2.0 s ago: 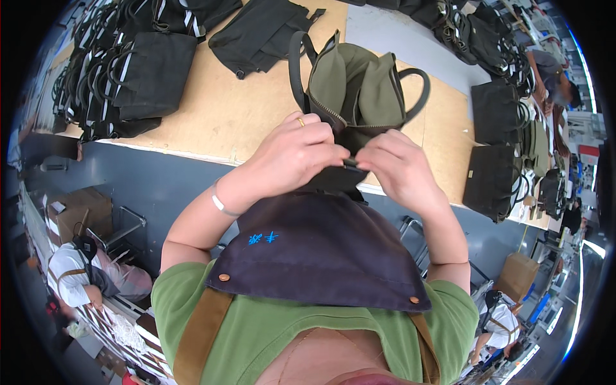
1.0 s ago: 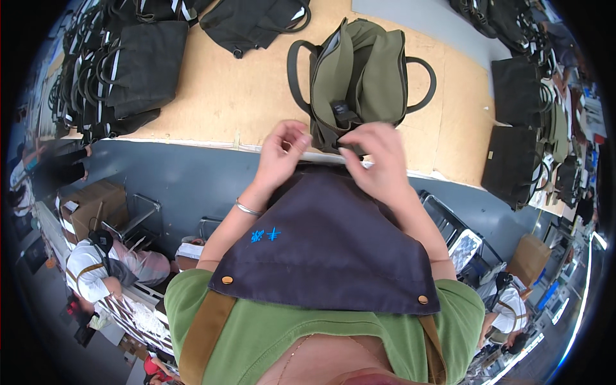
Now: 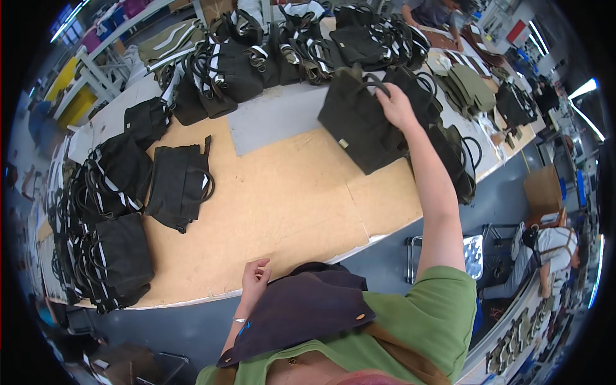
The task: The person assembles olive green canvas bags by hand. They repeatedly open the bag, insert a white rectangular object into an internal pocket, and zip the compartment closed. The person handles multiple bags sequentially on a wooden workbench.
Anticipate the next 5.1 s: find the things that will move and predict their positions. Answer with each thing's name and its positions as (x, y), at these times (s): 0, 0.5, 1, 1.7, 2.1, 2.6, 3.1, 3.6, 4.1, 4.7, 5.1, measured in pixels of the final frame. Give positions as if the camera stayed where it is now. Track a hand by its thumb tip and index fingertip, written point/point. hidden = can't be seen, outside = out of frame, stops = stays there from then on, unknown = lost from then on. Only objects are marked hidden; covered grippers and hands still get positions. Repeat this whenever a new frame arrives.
olive green canvas bag: (363, 120) (379, 107) stops
olive green canvas bag: (179, 185) (179, 185) (183, 188) (256, 228) (249, 234) (248, 229) (234, 236) (234, 257) (235, 259) (235, 262) (234, 264)
left hand: (270, 270)/(267, 260) (214, 209)/(205, 189) (215, 206)/(210, 194) (223, 230)/(228, 225) (184, 244)/(190, 239) (203, 243)/(208, 238) (241, 266)/(230, 257) (246, 267)/(241, 261) (245, 261)/(238, 258) (250, 266)/(243, 265) (250, 266)/(244, 265)
right hand: (376, 94)/(379, 89) (380, 122)/(382, 110) (297, 244)/(294, 240) (257, 230)/(267, 191) (324, 207)/(320, 197) (234, 261)/(227, 262) (253, 244)/(251, 240) (244, 243)/(247, 241) (253, 238)/(251, 240) (260, 242)/(253, 248) (260, 246)/(254, 253)

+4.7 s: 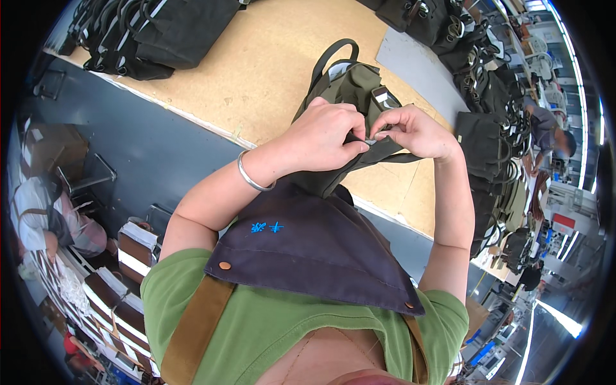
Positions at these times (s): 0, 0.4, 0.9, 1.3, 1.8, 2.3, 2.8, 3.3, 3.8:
olive green canvas bag: (346, 131) (346, 132) (345, 132) (345, 133) (345, 130) (347, 122) (345, 120) (343, 119) (340, 118)
left hand: (362, 149)/(354, 141) (361, 148)/(355, 142) (359, 146)/(353, 141) (361, 148)/(354, 141) (356, 151)/(354, 142) (363, 143)/(360, 130) (365, 131)/(359, 128) (366, 128)/(354, 128) (363, 128)/(352, 128)
right hand: (381, 139)/(370, 137) (382, 143)/(370, 142) (379, 135)/(371, 139) (375, 147)/(371, 142) (372, 148)/(369, 143) (382, 121)/(373, 119) (376, 120)/(373, 117) stops

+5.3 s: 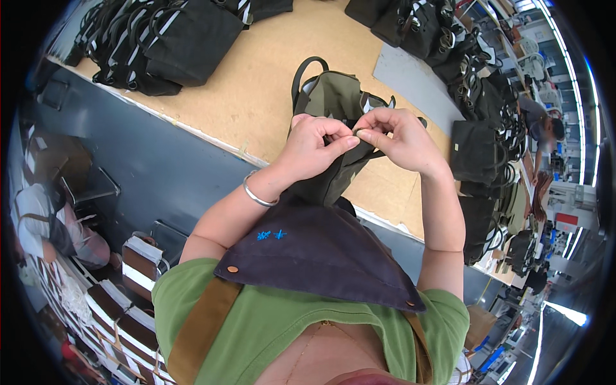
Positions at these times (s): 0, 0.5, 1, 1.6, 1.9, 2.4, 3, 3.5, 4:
olive green canvas bag: (333, 137) (346, 127) (347, 125) (348, 126) (348, 125) (358, 146) stops
left hand: (348, 140)/(345, 140) (295, 119)/(302, 119) (321, 151)/(330, 143) (328, 142)/(330, 139) (317, 167)/(322, 164) (352, 142)/(351, 130) (347, 142)/(345, 129) (344, 143)/(341, 130) (340, 147)/(338, 136)
right hand: (360, 136)/(361, 132) (391, 142)/(395, 133) (349, 164)/(354, 154) (341, 165)/(343, 160) (339, 159)/(339, 157) (372, 149)/(368, 143) (365, 150)/(359, 145) (362, 151)/(356, 147) (353, 159)/(353, 157)

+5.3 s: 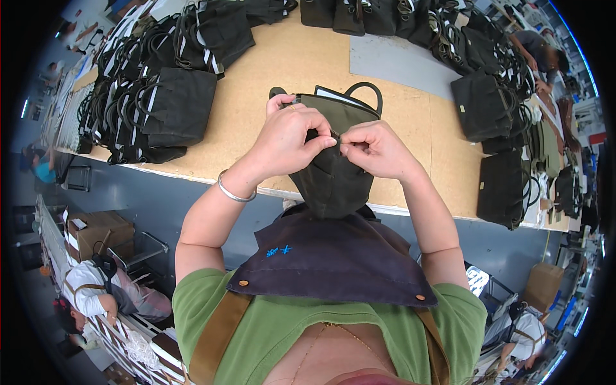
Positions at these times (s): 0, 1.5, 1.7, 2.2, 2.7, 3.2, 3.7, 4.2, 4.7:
olive green canvas bag: (333, 152) (336, 155) (338, 155) (322, 157) (318, 160) (313, 161) (312, 167) (320, 139) (322, 145)
left hand: (328, 143)/(318, 141) (328, 148)/(329, 148) (329, 149)/(331, 148) (290, 141)/(297, 132) (313, 166)/(316, 158) (307, 155)/(310, 150) (307, 170)/(302, 169) (299, 153)/(292, 141) (297, 151)/(295, 127)
right hand: (344, 150)/(348, 154) (331, 167)/(341, 168) (333, 168)/(343, 167) (336, 176)/(338, 152) (341, 152)/(336, 152) (345, 153)/(337, 149) (346, 167)/(342, 164) (372, 156)/(372, 150) (340, 139)/(334, 133)

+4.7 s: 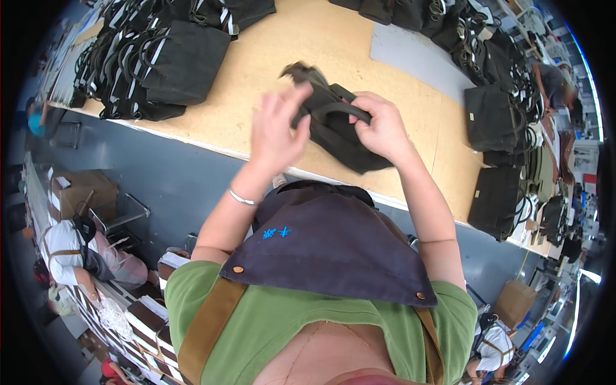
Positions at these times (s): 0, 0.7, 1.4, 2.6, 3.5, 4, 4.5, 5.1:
olive green canvas bag: (339, 123) (356, 128) (361, 126) (352, 145) (346, 141) (344, 139) (340, 139) (338, 140)
left hand: (311, 125)/(313, 99) (318, 128)/(317, 115) (347, 134)/(351, 122) (357, 141)/(354, 135) (357, 142)/(352, 140) (356, 140)/(350, 138) (357, 140)/(349, 140) (355, 143)/(347, 143)
right hand: (358, 120)/(353, 113) (396, 149)/(387, 142) (375, 153)/(374, 150) (375, 126)/(367, 123) (379, 129)/(368, 129) (377, 127)/(368, 126) (378, 129)/(368, 128) (378, 133)/(371, 132)

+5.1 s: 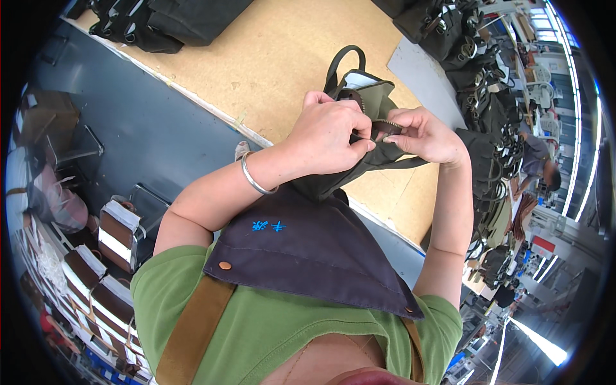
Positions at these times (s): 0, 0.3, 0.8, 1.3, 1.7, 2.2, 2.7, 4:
left hand: (365, 147)/(358, 144) (365, 148)/(358, 146) (366, 149)/(357, 143) (364, 154)/(364, 138) (367, 155)/(365, 142) (376, 121)/(374, 118) (386, 120)/(383, 121) (382, 123)/(375, 123)
right hand: (390, 146)/(383, 142) (385, 144)/(387, 145) (383, 151)/(381, 145) (382, 152)/(380, 147) (382, 150)/(379, 142) (392, 138)/(403, 121) (396, 137)/(402, 133) (393, 136)/(401, 133)

